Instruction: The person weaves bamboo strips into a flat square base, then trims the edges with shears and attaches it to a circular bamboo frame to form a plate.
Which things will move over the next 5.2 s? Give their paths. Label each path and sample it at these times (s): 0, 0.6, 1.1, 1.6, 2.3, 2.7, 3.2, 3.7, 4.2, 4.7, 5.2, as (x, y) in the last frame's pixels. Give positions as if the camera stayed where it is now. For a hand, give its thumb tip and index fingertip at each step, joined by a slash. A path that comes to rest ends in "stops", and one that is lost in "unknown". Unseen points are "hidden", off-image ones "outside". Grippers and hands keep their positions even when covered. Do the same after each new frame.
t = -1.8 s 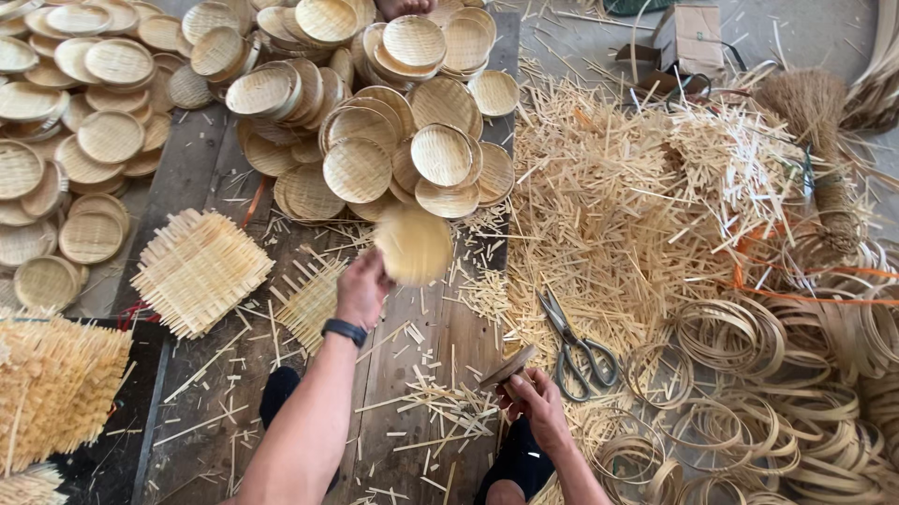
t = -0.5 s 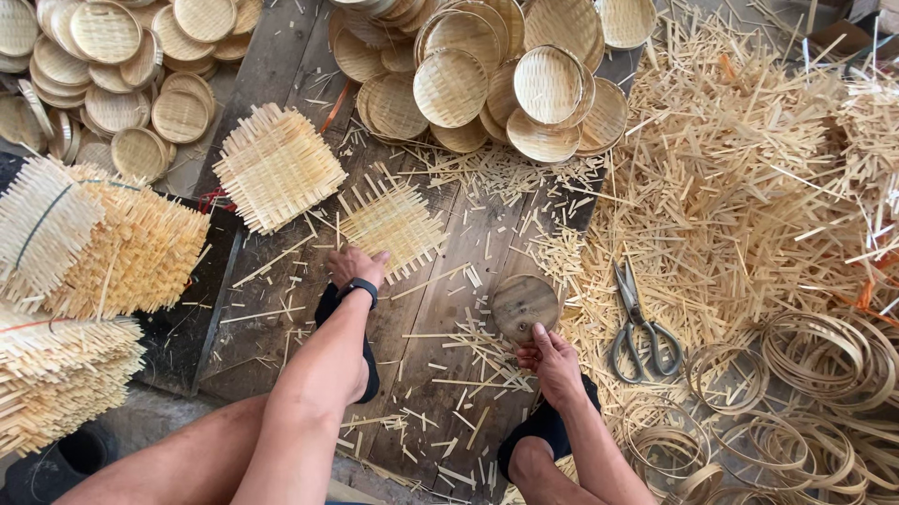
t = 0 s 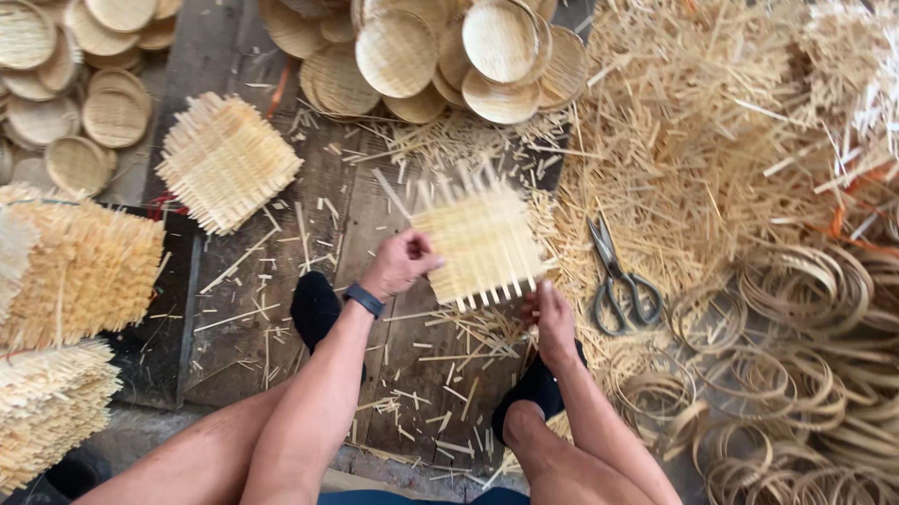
woven bamboo mat: (478, 244) (500, 274) (505, 271) (533, 285) stops
thin bamboo ring: hidden hidden hidden (718, 310) (593, 313) (577, 389) (553, 405) (526, 286) (536, 307) (524, 290) (521, 276)
left hand: (439, 259)/(429, 253) (462, 277)/(442, 251) (464, 273)/(443, 246) (467, 254)/(426, 220) (551, 265)/(562, 257) (540, 304)/(527, 315) (517, 264)/(528, 333) (455, 221)/(470, 245) (520, 245)/(516, 263) (496, 236)/(500, 249) (487, 264)/(488, 254)
right hand: (544, 281)/(528, 294) (527, 293)/(530, 294) (529, 289)/(530, 289) (686, 325)/(694, 325) (666, 345)/(713, 293) (581, 344)/(591, 329) (530, 342)/(536, 333) (616, 268)/(583, 267) (592, 256)/(593, 301) (565, 278)/(566, 281) (555, 280)/(562, 273)

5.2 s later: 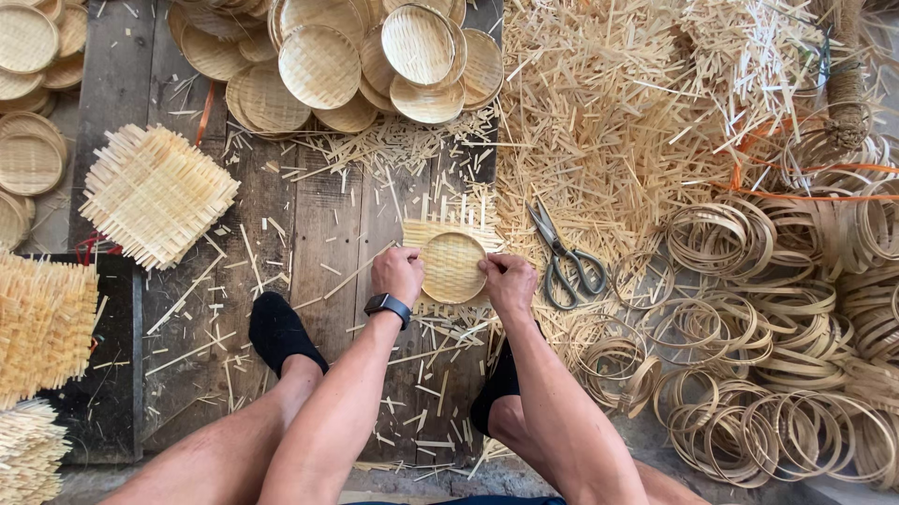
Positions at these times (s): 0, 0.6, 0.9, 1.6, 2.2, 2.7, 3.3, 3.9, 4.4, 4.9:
woven bamboo mat: (451, 261) (451, 261) (451, 261) (451, 261) (467, 261) (471, 255) (455, 260) (456, 259) (463, 265) (458, 273)
left hand: (418, 260)/(418, 251) (415, 250)/(413, 243) (420, 253)/(416, 246) (423, 239)/(417, 237) (456, 227)/(458, 218) (457, 217)/(451, 219) (450, 216)/(446, 218) (438, 216)/(432, 219) (454, 262)/(467, 258) (449, 295)/(443, 259)
right hand: (484, 265)/(489, 257) (482, 255)/(489, 249) (483, 258)/(489, 252) (480, 251)/(487, 247) (445, 274)/(440, 299) (456, 274)/(454, 292) (469, 239)/(479, 252) (676, 254)/(667, 249) (676, 361)/(666, 355) (553, 284)/(575, 265)

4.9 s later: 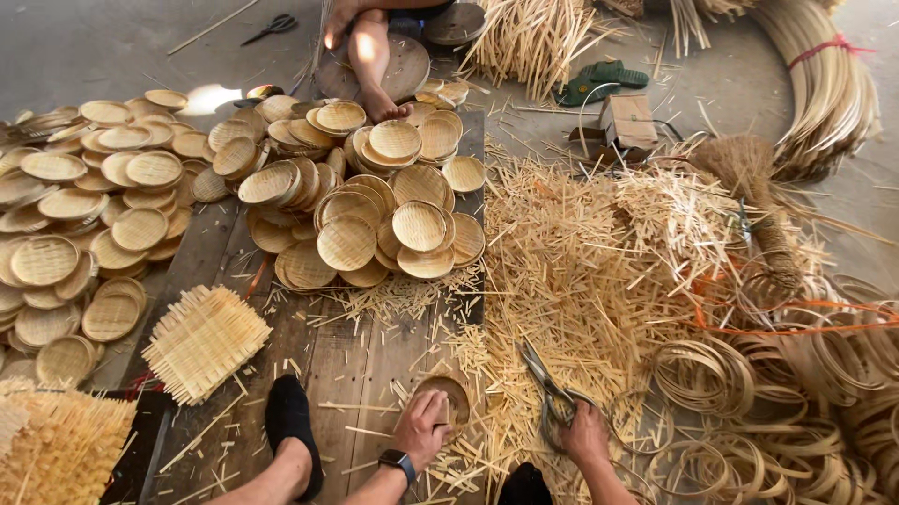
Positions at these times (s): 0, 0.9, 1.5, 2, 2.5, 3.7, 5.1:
round wooden mold with block handle: (441, 403) (447, 392) (451, 402) (452, 409) (447, 402) (450, 412) (455, 421)
metal shears: (553, 394) (509, 421) (501, 401) (516, 409) (509, 401) (509, 403) (488, 387)
left hand: (449, 429)/(443, 392) (458, 407)/(447, 377) (436, 415)/(461, 391) (451, 419)/(454, 388) (459, 419)/(464, 398) (463, 427)/(453, 392) (457, 430)/(466, 399)
right hand: (557, 420)/(576, 399) (516, 449)/(538, 432) (516, 433)/(539, 417) (542, 428)/(551, 420) (519, 426)/(546, 411) (528, 424)/(546, 414) (501, 421)/(529, 399)

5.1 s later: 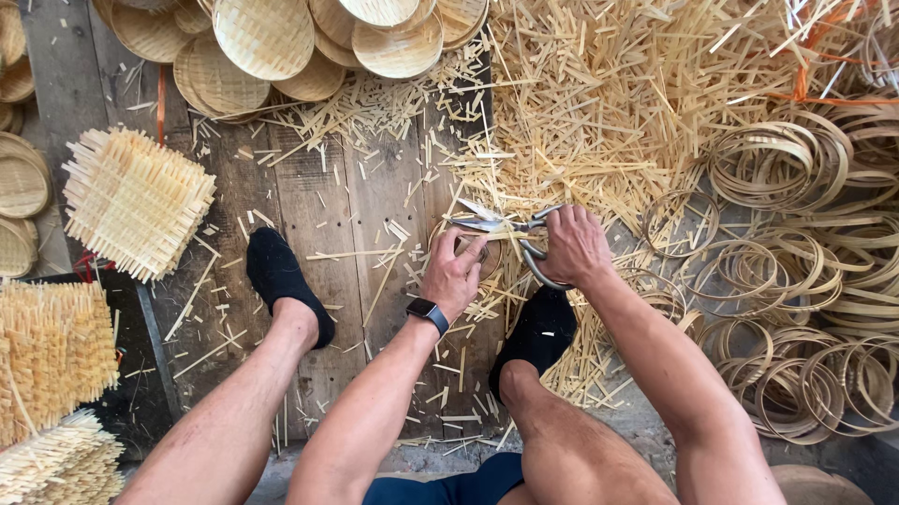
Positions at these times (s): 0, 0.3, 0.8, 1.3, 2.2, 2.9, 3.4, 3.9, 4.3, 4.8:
round wooden mold with block handle: (472, 252) (471, 254) (467, 254) (463, 252) (486, 242) (487, 220) (515, 224) (519, 215) (522, 225) (471, 217)
woven bamboo mat: (475, 250) (474, 251) (468, 253) (466, 252) (479, 238) (484, 216) (504, 192) (463, 202) outside outside
thin bamboo ring: (468, 252) (467, 253) (466, 254) (463, 254) (479, 238) (484, 216) (504, 192) (463, 202) outside outside
metal shears: (517, 230) (526, 232) (522, 229) (574, 208) (608, 177) stops
left hand: (476, 267)/(484, 234) (468, 268)/(485, 244) (454, 266)/(481, 265) (460, 254)/(452, 214) (465, 215)/(458, 212) (459, 232)/(467, 226) (499, 208)/(491, 185) (447, 174)/(447, 173) (362, 63)/(391, 86) (454, 189)/(444, 173)
right hand: (527, 251)/(561, 221) (562, 246)/(574, 232) (550, 244)/(572, 235) (575, 245)/(609, 225) (515, 218)/(518, 226) (512, 229)/(516, 238) (508, 216)/(508, 211) (552, 205)/(534, 226) (553, 210)/(526, 225) (504, 207)/(494, 205)

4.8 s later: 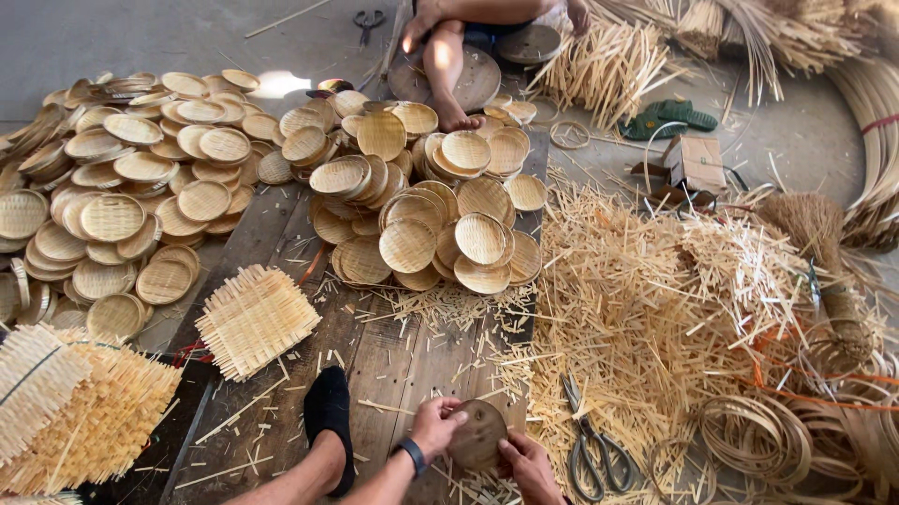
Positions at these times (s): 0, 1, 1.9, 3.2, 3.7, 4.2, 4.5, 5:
woven bamboo mat: (256, 321) (251, 320) (270, 358) (480, 407) stops
thin bamboo ring: hidden hidden hidden hidden hidden hidden outside (557, 435)
left hand: (463, 413)/(457, 398) (263, 360)/(257, 349) (232, 374)/(212, 377) (445, 415)/(439, 408) (445, 399)/(409, 376) (443, 381)/(415, 355) (489, 393)/(471, 369) (537, 388)/(541, 392)
right hand: (502, 437)/(493, 436) (514, 450)/(513, 452) (510, 467)/(501, 472) (503, 427)/(503, 421) (656, 457)/(673, 452) (677, 498)/(675, 497) (699, 499)/(692, 500) (599, 409)/(591, 373)

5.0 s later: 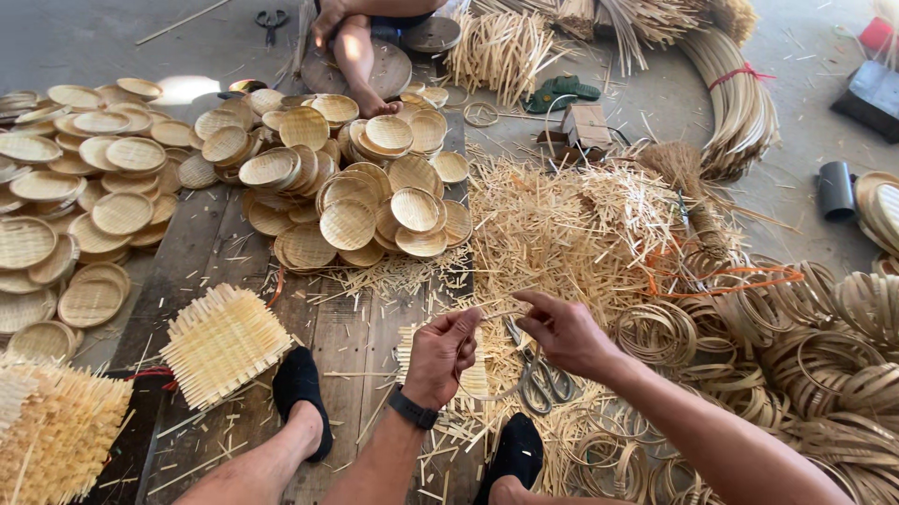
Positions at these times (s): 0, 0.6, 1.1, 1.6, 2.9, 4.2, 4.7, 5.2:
thin bamboo ring: (492, 351) (486, 406) (440, 332) (445, 343) (439, 349) (445, 361) (447, 366) (459, 371)
left hand: (471, 316)/(475, 320) (435, 303)/(443, 354) (384, 296)/(396, 325) (426, 304)/(423, 321) (413, 344)/(410, 339) (417, 354)/(411, 351) (426, 353)/(418, 357) (461, 338)/(457, 336)
right hand: (521, 322)/(513, 297) (453, 360)/(461, 357) (473, 302)/(459, 310) (475, 297)/(480, 326) (466, 342)/(470, 342) (472, 357)/(474, 352) (480, 361)/(482, 354) (447, 392)/(442, 406)

